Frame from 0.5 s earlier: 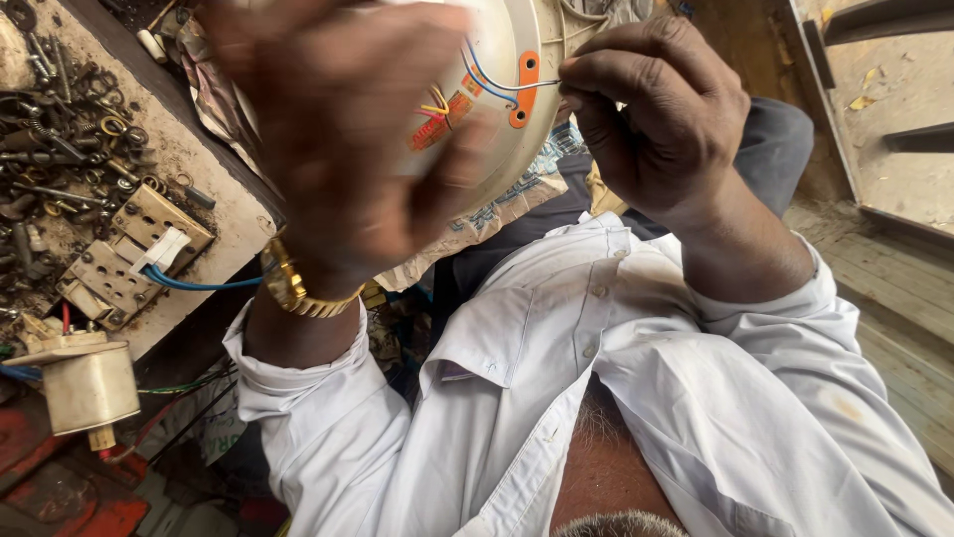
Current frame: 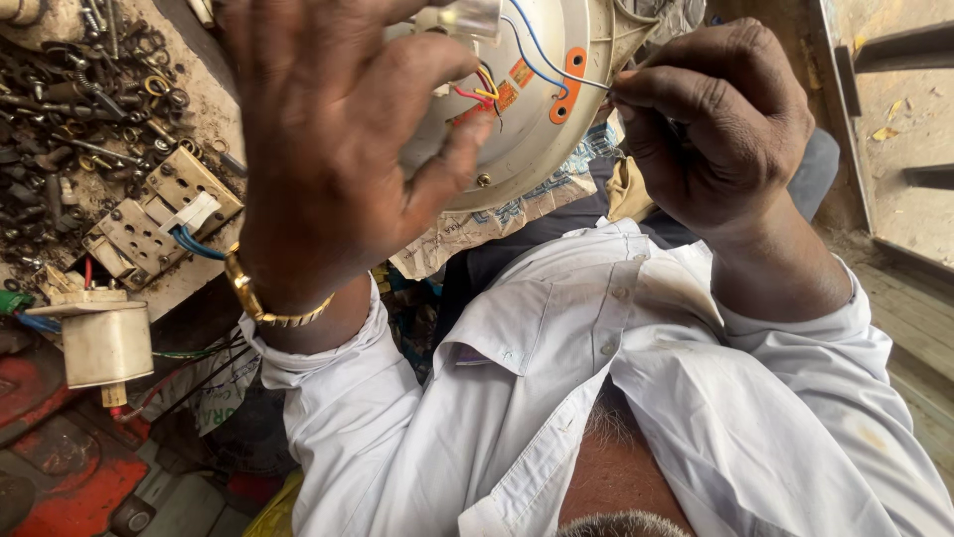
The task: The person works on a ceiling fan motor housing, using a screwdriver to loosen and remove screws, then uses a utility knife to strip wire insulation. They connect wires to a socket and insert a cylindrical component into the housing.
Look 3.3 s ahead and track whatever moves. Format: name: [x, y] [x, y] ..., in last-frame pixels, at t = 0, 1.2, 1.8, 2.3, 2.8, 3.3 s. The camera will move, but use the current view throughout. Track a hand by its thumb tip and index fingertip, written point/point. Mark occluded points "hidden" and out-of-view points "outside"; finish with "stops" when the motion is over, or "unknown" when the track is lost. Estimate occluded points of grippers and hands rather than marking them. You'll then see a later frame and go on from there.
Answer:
thin blue wire: [541, 52] [533, 41] [542, 27] [540, 29] [528, 38] hidden
left hand: [448, 111]/[445, 66] [458, 118]/[498, 89] [468, 112]/[506, 75] [482, 93]/[509, 62] [495, 74]/[505, 67] [496, 64]/[539, 26]
right hand: [620, 86]/[629, 75] [596, 93]/[605, 74] [593, 68]/[597, 56] [570, 62]/[583, 52] [535, 77]/[551, 61] [560, 70]/[565, 56]

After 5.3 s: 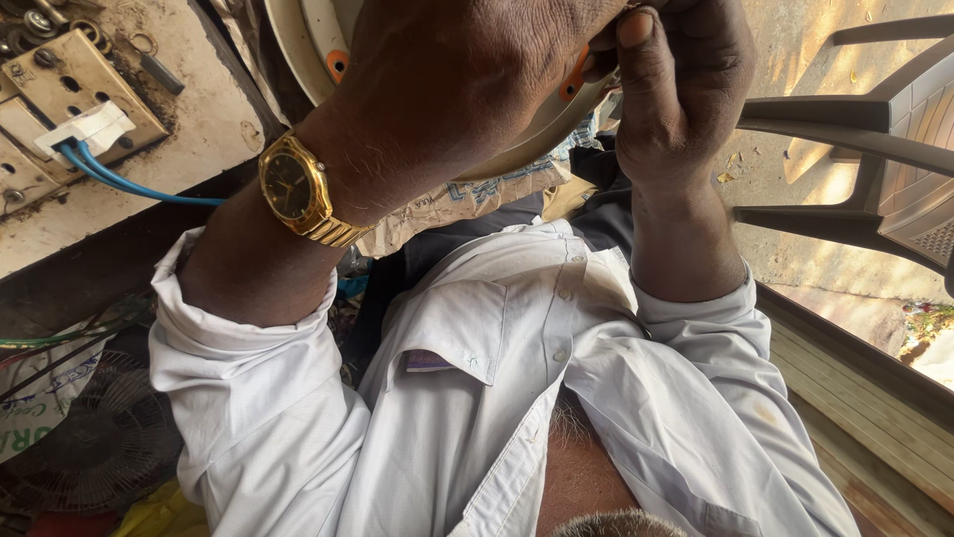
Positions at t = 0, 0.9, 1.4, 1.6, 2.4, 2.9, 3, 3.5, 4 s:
left hand: [575, 33]/outside [587, 28]/outside [600, 18]/outside [611, 14]/outside [603, 11]/[600, 8] [605, 11]/[592, 9] [613, 6]/[592, 8] [595, 3]/[583, 8] [613, 32]/[593, 35]
right hand: [647, 28]/[629, 13] [635, 10]/[632, 23] [620, 32]/[619, 14] [619, 22]/outside [658, 15]/[639, 1] [678, 25]/[712, 18] [644, 38]/[673, 33] [646, 22]/outside [718, 2]/outside

